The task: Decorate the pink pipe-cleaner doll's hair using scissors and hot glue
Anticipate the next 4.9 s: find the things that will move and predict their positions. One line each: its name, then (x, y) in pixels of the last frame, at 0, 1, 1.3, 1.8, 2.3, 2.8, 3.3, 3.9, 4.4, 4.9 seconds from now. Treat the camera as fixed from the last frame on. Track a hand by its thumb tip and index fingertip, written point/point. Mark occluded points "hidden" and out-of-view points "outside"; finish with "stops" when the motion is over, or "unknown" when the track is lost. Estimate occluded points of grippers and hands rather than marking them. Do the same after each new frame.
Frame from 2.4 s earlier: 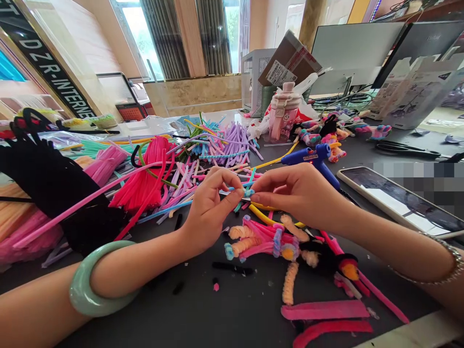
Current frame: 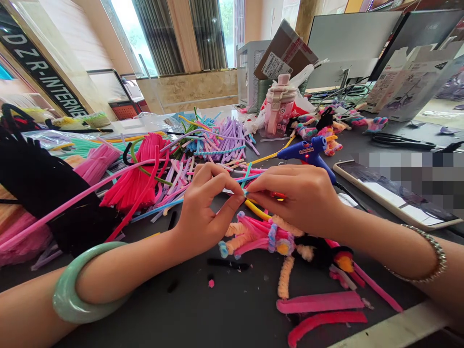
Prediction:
left hand: (239, 193)/(242, 199) (244, 196)/(240, 189) (244, 196)/(240, 184) (245, 195)/(241, 186) (246, 197)/(242, 187) (247, 197)/(243, 188) (247, 198)/(243, 190) (249, 198)/(241, 189) (250, 198)/(237, 184) (250, 198)/(235, 182)
right hand: (250, 191)/(250, 200) (251, 191)/(257, 202) (251, 191)/(258, 204) (252, 192)/(259, 204) (251, 195)/(256, 203) (251, 195)/(255, 203) (252, 194)/(256, 204) (252, 194)/(252, 202) stops

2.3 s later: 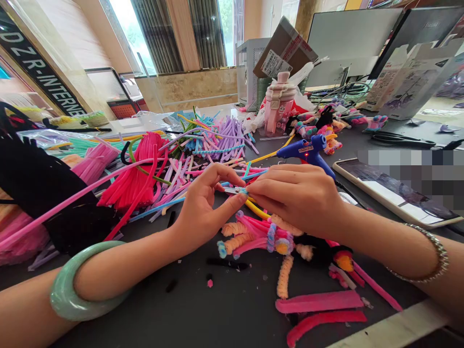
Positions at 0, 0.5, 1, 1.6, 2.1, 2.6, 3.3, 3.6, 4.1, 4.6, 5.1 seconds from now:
left hand: (245, 196)/(240, 186) (246, 196)/(242, 187) (246, 197)/(242, 189) (248, 197)/(239, 188) (248, 197)/(236, 183) (248, 197)/(234, 181) (248, 195)/(232, 181) (248, 195)/(232, 182) stops
right hand: (250, 194)/(255, 202) (249, 194)/(254, 202) (251, 193)/(255, 204) (250, 193)/(251, 202) (248, 193)/(251, 204) (248, 193)/(249, 202) (246, 193)/(244, 199) (249, 193)/(246, 198) (249, 193)/(247, 198) (250, 194)/(250, 200) (252, 193)/(250, 199)

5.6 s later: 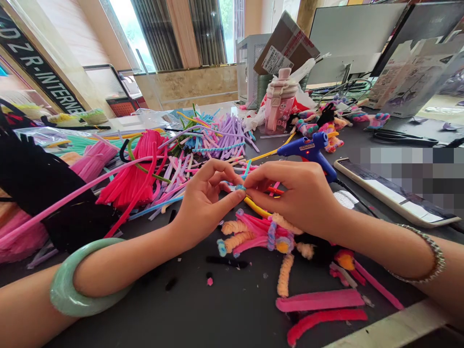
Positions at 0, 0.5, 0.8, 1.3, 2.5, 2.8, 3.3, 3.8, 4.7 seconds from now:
left hand: (249, 194)/(234, 183) (250, 193)/(233, 182) (245, 192)/(235, 179) (242, 191)/(236, 178) (244, 193)/(239, 191) (244, 192)/(239, 193) (244, 191)/(239, 194) (240, 188)/(238, 193) (236, 185)/(238, 188)

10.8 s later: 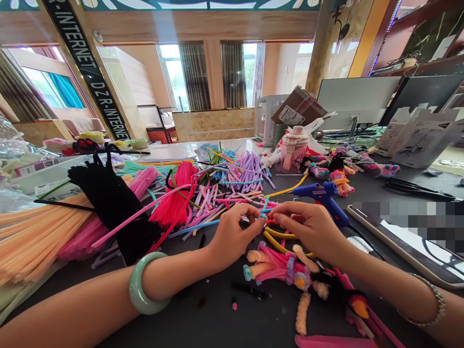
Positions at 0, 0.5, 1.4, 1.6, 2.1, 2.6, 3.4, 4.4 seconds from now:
small light-blue pipe-cleaner piece: (264, 217) (266, 221) (260, 222) (262, 217) (268, 224) (264, 220) (250, 203) (255, 210)
left hand: (264, 219)/(261, 222) (264, 219)/(264, 225) (257, 213)/(264, 219) (262, 214)/(261, 224) (270, 223)/(268, 231) (265, 219)/(259, 224) (252, 203)/(251, 213) (262, 209)/(249, 215)
right hand: (274, 216)/(270, 225) (268, 226)/(268, 219) (272, 223)/(272, 227) (271, 223)/(273, 225) (274, 221)/(277, 233) (285, 198)/(290, 211) (318, 210)/(341, 214) (306, 200)/(307, 201)

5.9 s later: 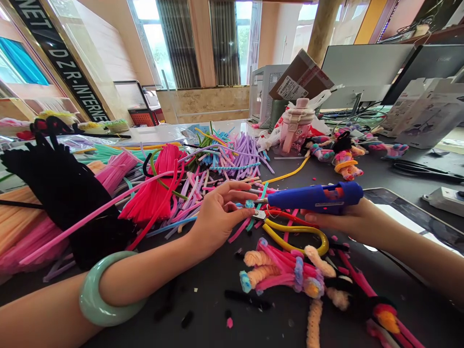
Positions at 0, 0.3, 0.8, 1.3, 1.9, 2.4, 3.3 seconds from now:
right hand: (303, 222)/(299, 212) (300, 222)/(294, 214) (300, 223)/(293, 209) (300, 222)/(296, 210) (303, 224)/(294, 210) (303, 223)/(303, 216) (305, 222)/(307, 218)

